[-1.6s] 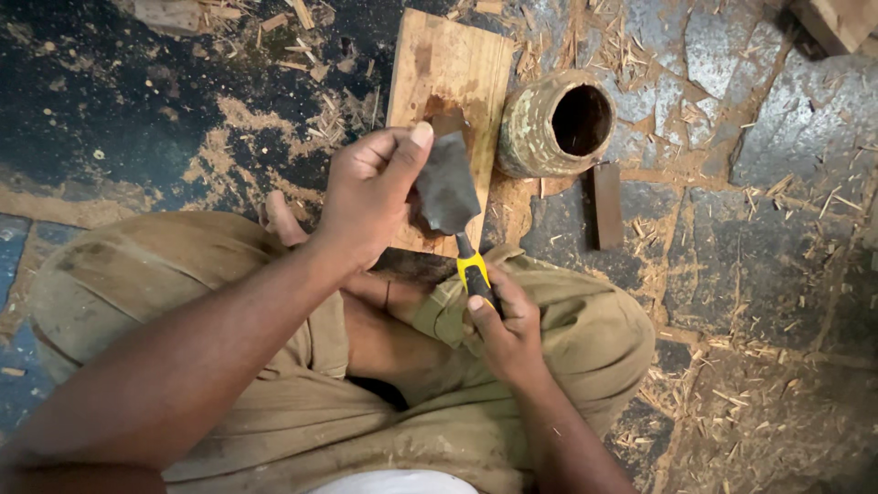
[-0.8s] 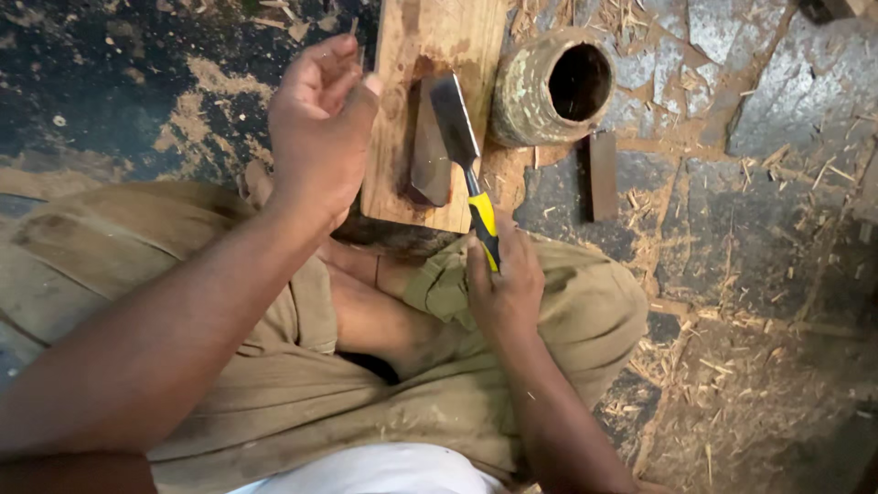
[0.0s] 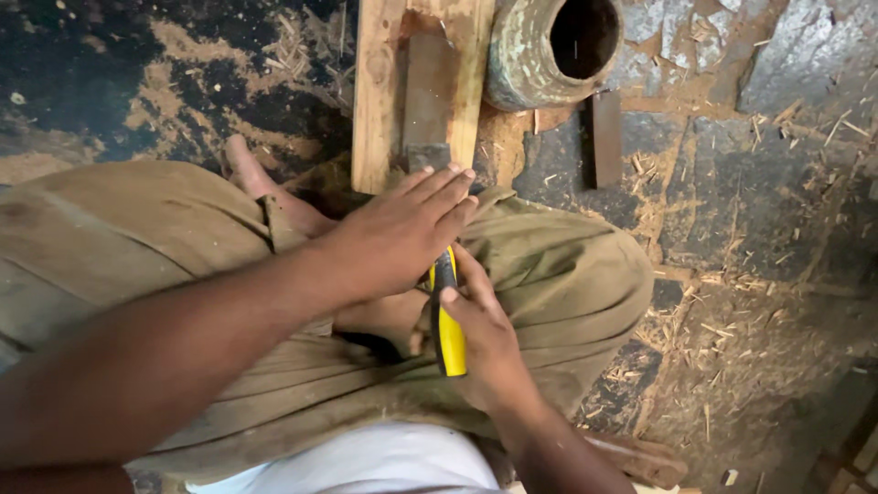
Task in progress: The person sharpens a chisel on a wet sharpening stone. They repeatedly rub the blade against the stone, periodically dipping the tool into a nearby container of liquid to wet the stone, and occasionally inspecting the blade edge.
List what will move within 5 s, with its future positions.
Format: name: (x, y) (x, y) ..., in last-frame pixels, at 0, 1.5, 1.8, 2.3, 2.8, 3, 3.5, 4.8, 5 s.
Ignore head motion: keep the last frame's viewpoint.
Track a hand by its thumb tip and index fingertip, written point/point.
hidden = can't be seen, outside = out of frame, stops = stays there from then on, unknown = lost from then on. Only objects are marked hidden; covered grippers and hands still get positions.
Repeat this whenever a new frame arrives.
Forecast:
chisel with yellow and black handle: (440, 258) (455, 193) (441, 273) (438, 279) (436, 282) (448, 184) (457, 154) (443, 264) (455, 154)
left hand: (443, 238)/(469, 198) (452, 185)/(486, 123) (452, 252)/(473, 188) (447, 244)/(477, 197) (441, 252)/(465, 201) (445, 167)/(473, 110) (449, 148)/(481, 88) (442, 225)/(457, 169) (446, 153)/(463, 81)
right hand: (451, 292)/(443, 248) (466, 194)/(459, 159) (452, 273)/(447, 235) (449, 277)/(443, 234) (449, 285)/(440, 242) (455, 185)/(443, 153) (467, 167)/(455, 133) (459, 264)/(446, 226) (469, 165)/(455, 130)

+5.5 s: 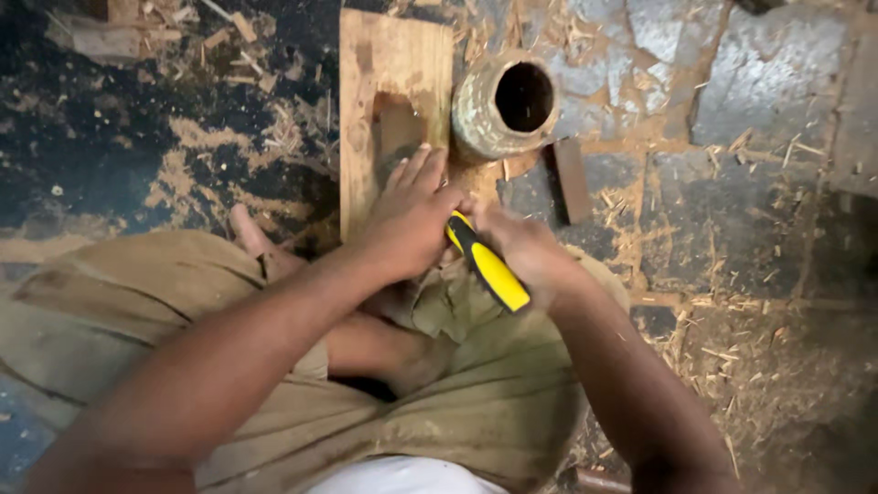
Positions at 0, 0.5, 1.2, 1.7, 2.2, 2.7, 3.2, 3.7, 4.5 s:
chisel with yellow and black handle: (454, 222) (445, 229) (455, 192) (455, 185) (472, 190) (480, 140) (485, 126) (483, 133) (473, 177)
crusty open-mouthed jar: (505, 106) (499, 71) (497, 41) stops
left hand: (448, 232)/(453, 195) (440, 218)/(441, 202) (423, 222)/(421, 163) (428, 276)/(409, 193) (445, 272)/(414, 193) (469, 213)/(417, 135) (470, 200)/(418, 118) (480, 199)/(418, 121) (472, 261)/(409, 176)
right hand: (481, 211)/(463, 203) (491, 125)/(526, 78) (471, 213)/(452, 174) (489, 193)/(451, 176) (435, 216)/(421, 179) (439, 168)/(427, 129) (445, 144)/(431, 108) (444, 149)/(429, 114) (455, 193)/(437, 168)

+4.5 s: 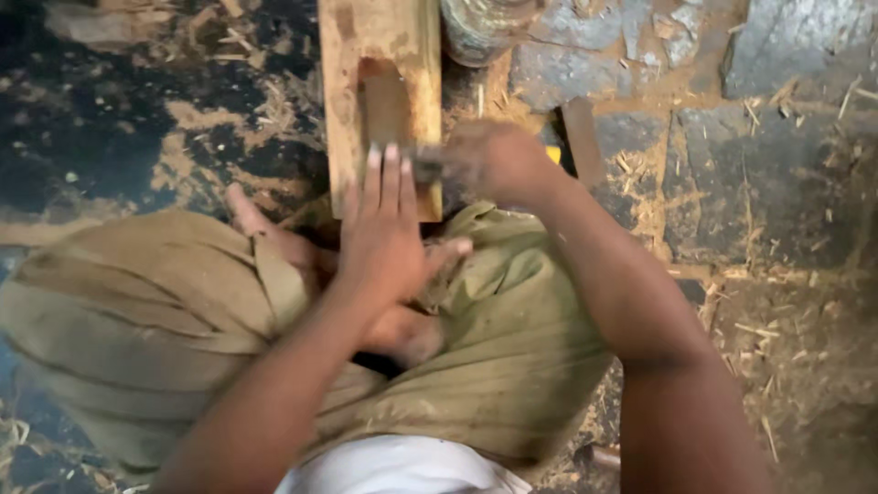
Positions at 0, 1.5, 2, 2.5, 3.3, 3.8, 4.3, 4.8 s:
chisel with yellow and black handle: (466, 159) (457, 145) (471, 139) (476, 126) (472, 185) (454, 178) (456, 183) (459, 172)
left hand: (466, 246)/(398, 162) (461, 230)/(393, 148) (472, 225)/(409, 143) (481, 207)/(413, 125) (481, 260)/(413, 183) (453, 257)/(382, 176) (460, 264)/(393, 183) (463, 248)/(393, 163)
right hand: (451, 178)/(430, 153) (445, 159)/(419, 144) (467, 143)/(435, 137) (465, 137)/(434, 124) (466, 194)/(439, 184) (439, 187)/(410, 180) (455, 191)/(418, 180) (458, 174)/(419, 168)

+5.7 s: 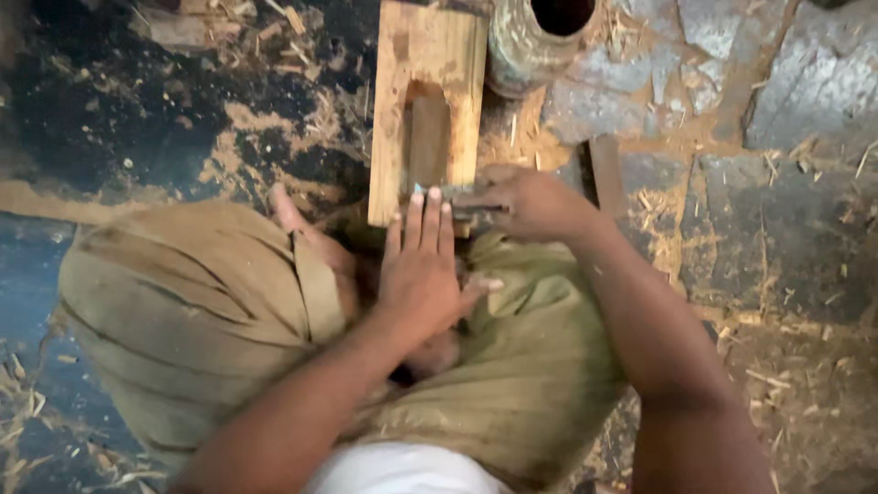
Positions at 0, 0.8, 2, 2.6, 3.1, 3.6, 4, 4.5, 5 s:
chisel with yellow and black handle: (499, 204) (515, 142) (502, 187) (517, 130) (517, 128) (518, 120) (517, 157) (531, 213) (530, 249)
left hand: (503, 276)/(443, 193) (515, 220)/(456, 138) (498, 273)/(440, 182) (512, 209)/(452, 125) (510, 196)/(455, 127) (514, 194)/(458, 123) (513, 227)/(454, 155) (515, 257)/(531, 183) (519, 241)/(527, 203)
right hand: (503, 216)/(465, 199) (502, 149)/(472, 136) (487, 191)/(458, 184) (502, 140)/(472, 127) (502, 146)/(470, 123) (499, 135)/(472, 118) (495, 169)/(468, 153) (539, 209)/(528, 202) (557, 277)/(539, 232)

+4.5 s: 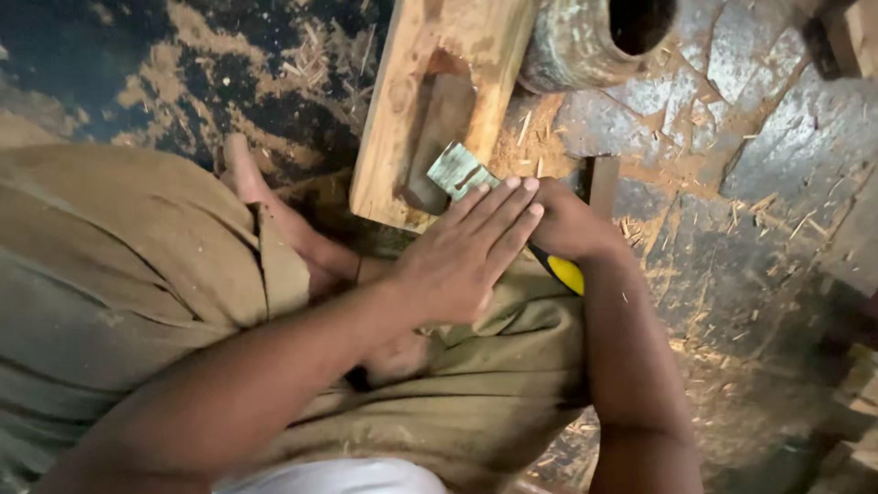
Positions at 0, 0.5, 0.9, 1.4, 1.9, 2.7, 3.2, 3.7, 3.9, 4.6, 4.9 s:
chisel with yellow and black handle: (512, 224) (509, 266) (485, 317) (489, 301) (483, 300) (493, 249) (487, 261) (474, 277) (473, 248) (502, 204) (500, 230)
left hand: (494, 271)/(530, 202) (499, 255)/(514, 216) (492, 298)/(495, 272) (491, 283)/(495, 259) (491, 292)/(504, 254) (501, 275)/(511, 217) (488, 240)/(515, 197) (478, 275)/(499, 218) (480, 249)/(505, 193) (497, 222)/(530, 183) (496, 242)/(531, 192)
right hand: (514, 216)/(503, 206) (538, 305)/(519, 248) (500, 332)/(495, 287) (496, 323)/(487, 273) (492, 327)/(488, 284) (516, 256)/(502, 250) (505, 264)/(493, 233) (489, 296)/(484, 260) (493, 274)/(487, 238) (509, 229)/(503, 206) (509, 250)/(508, 214)

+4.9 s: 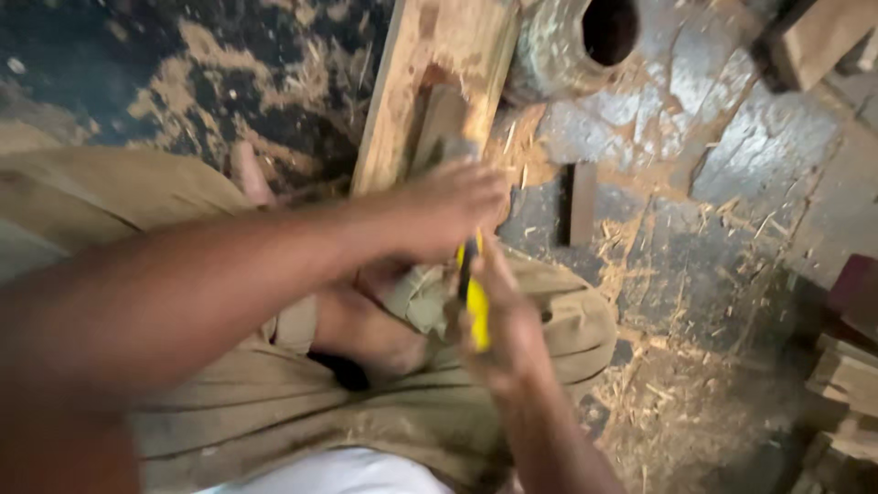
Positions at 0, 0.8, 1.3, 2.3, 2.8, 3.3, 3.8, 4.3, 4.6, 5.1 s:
chisel with yellow and black handle: (469, 242) (446, 319) (433, 313) (444, 311) (445, 319) (447, 304) (443, 267) (511, 232) (485, 288) (478, 279)
left hand: (464, 251)/(497, 204) (467, 335)/(488, 253) (449, 293)/(493, 237) (456, 289)/(479, 250) (454, 289)/(480, 264) (453, 280)/(488, 239) (446, 256)/(471, 222) (496, 227)/(524, 173) (475, 278)/(505, 225) (456, 278)/(499, 217)
right hand: (481, 263)/(479, 227) (465, 327)/(454, 289) (445, 319)/(435, 275) (459, 319)/(451, 281) (459, 339)/(452, 298) (460, 309)/(450, 268) (456, 287)/(448, 246) (538, 246)/(518, 214) (513, 304)/(491, 279) (515, 295)/(495, 264)

